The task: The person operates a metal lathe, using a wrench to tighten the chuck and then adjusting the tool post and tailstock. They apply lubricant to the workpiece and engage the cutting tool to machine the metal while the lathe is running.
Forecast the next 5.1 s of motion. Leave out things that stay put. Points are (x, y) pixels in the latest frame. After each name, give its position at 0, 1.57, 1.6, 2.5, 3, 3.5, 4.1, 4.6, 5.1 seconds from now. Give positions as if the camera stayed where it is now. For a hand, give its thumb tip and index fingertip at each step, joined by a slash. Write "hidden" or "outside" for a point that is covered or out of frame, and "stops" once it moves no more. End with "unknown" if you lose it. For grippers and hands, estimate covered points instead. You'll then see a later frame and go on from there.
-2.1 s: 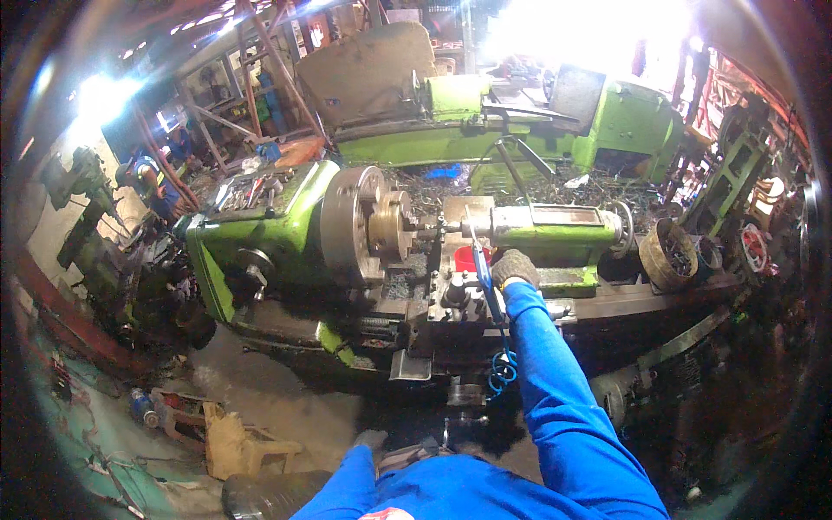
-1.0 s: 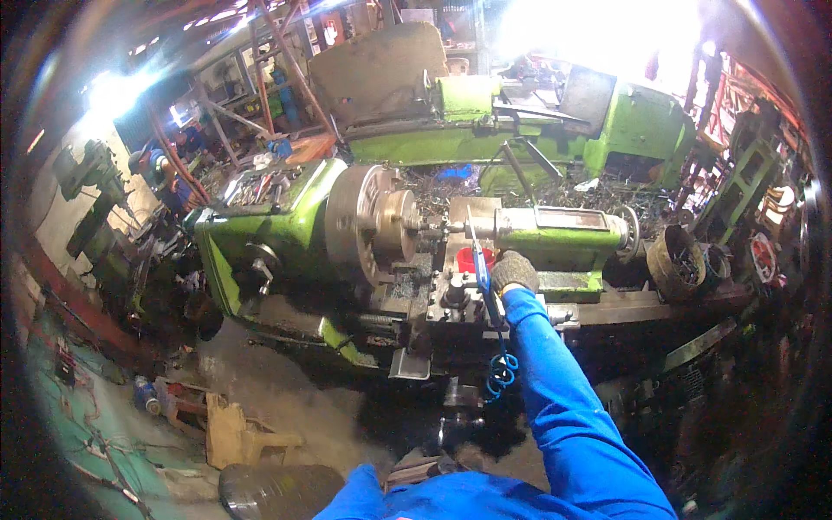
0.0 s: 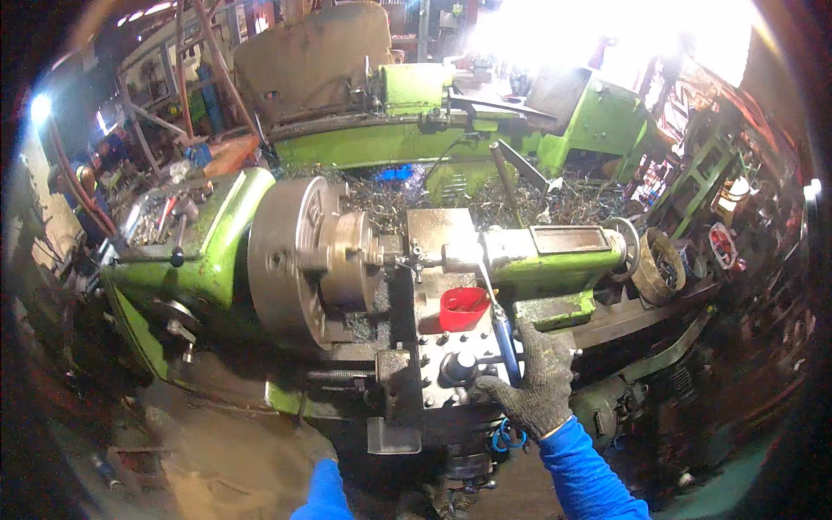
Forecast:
blue air blow gun: (503, 338) (414, 285) (416, 285) (411, 287) (417, 288) (449, 273) (484, 346) stops
small orange-handled brush: hidden hidden hidden hidden hidden hidden (481, 296) (483, 297) (556, 277)
bent metal lathe control lever: (302, 411) (313, 426) stops
left hand: (319, 427)/(302, 426) (345, 480)/(346, 485) (347, 483)/(345, 486) (347, 484)/(344, 483) (346, 485)/(344, 488) (352, 491)/(342, 486) (344, 475)/(344, 473) (325, 456)/(320, 456) (307, 425)/(322, 432)
right hand: (487, 377)/(524, 324) (419, 294)/(424, 289) (418, 294)/(423, 288) (419, 296)/(422, 288) (421, 298)/(427, 292) (436, 287)/(448, 264) (518, 289)/(526, 284) (485, 301)/(487, 294) (583, 278)/(582, 277)

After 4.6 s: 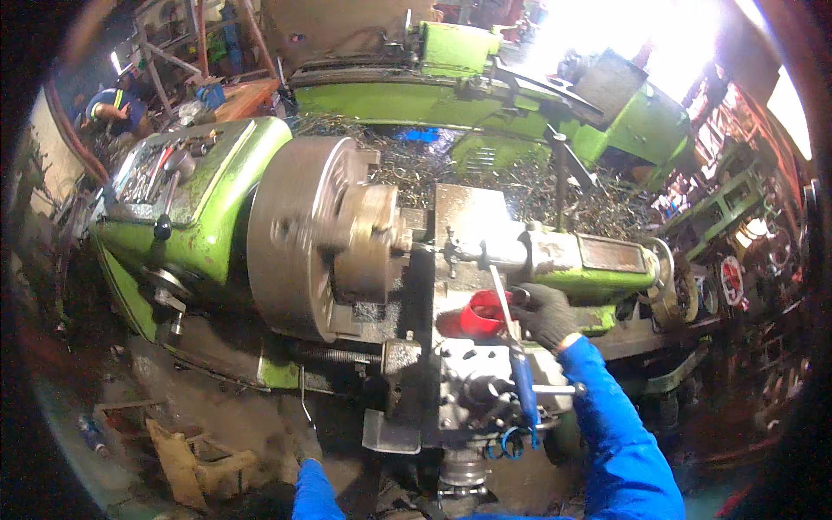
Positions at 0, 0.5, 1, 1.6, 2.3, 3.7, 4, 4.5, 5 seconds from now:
small orange-handled brush: (510, 299) (592, 292) (440, 235) (445, 224) (443, 245) (436, 240) (429, 240) (477, 234) (514, 290)
bent metal lathe control lever: (306, 403) (303, 402) (278, 392) (308, 407) (307, 406) (285, 402) hidden hidden hidden
left hand: (313, 432)/(308, 430) (296, 399)/(311, 408) (273, 383)/(290, 384) (337, 440)/(312, 436) (321, 421)/(316, 427) (292, 415)/(285, 409) (307, 448)/(297, 443) (322, 450)/(313, 445) (335, 494)/(325, 490)
right hand: (509, 303)/(512, 294) (619, 298)/(616, 295) (467, 220)/(465, 220) (472, 212)/(471, 211) (462, 232)/(470, 232) (464, 235)/(469, 233) (456, 234)/(461, 230) (513, 211)/(514, 205) (546, 282)/(550, 278)

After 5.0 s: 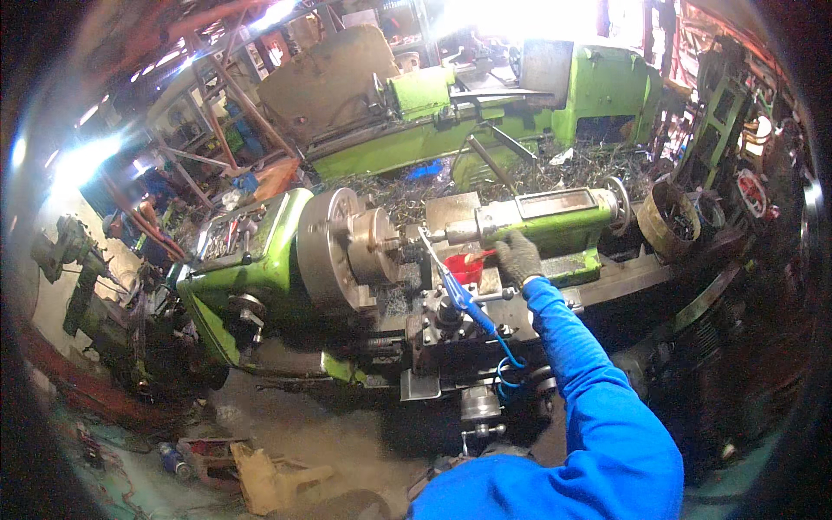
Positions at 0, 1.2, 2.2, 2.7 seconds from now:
left hand: (390, 468)/(384, 468) (382, 454)/(379, 456) (396, 441)/(392, 444) (407, 459)/(406, 456)
right hand: (499, 242)/(505, 239) (501, 265)/(513, 262) (500, 267)/(509, 265) (482, 272)/(486, 266)

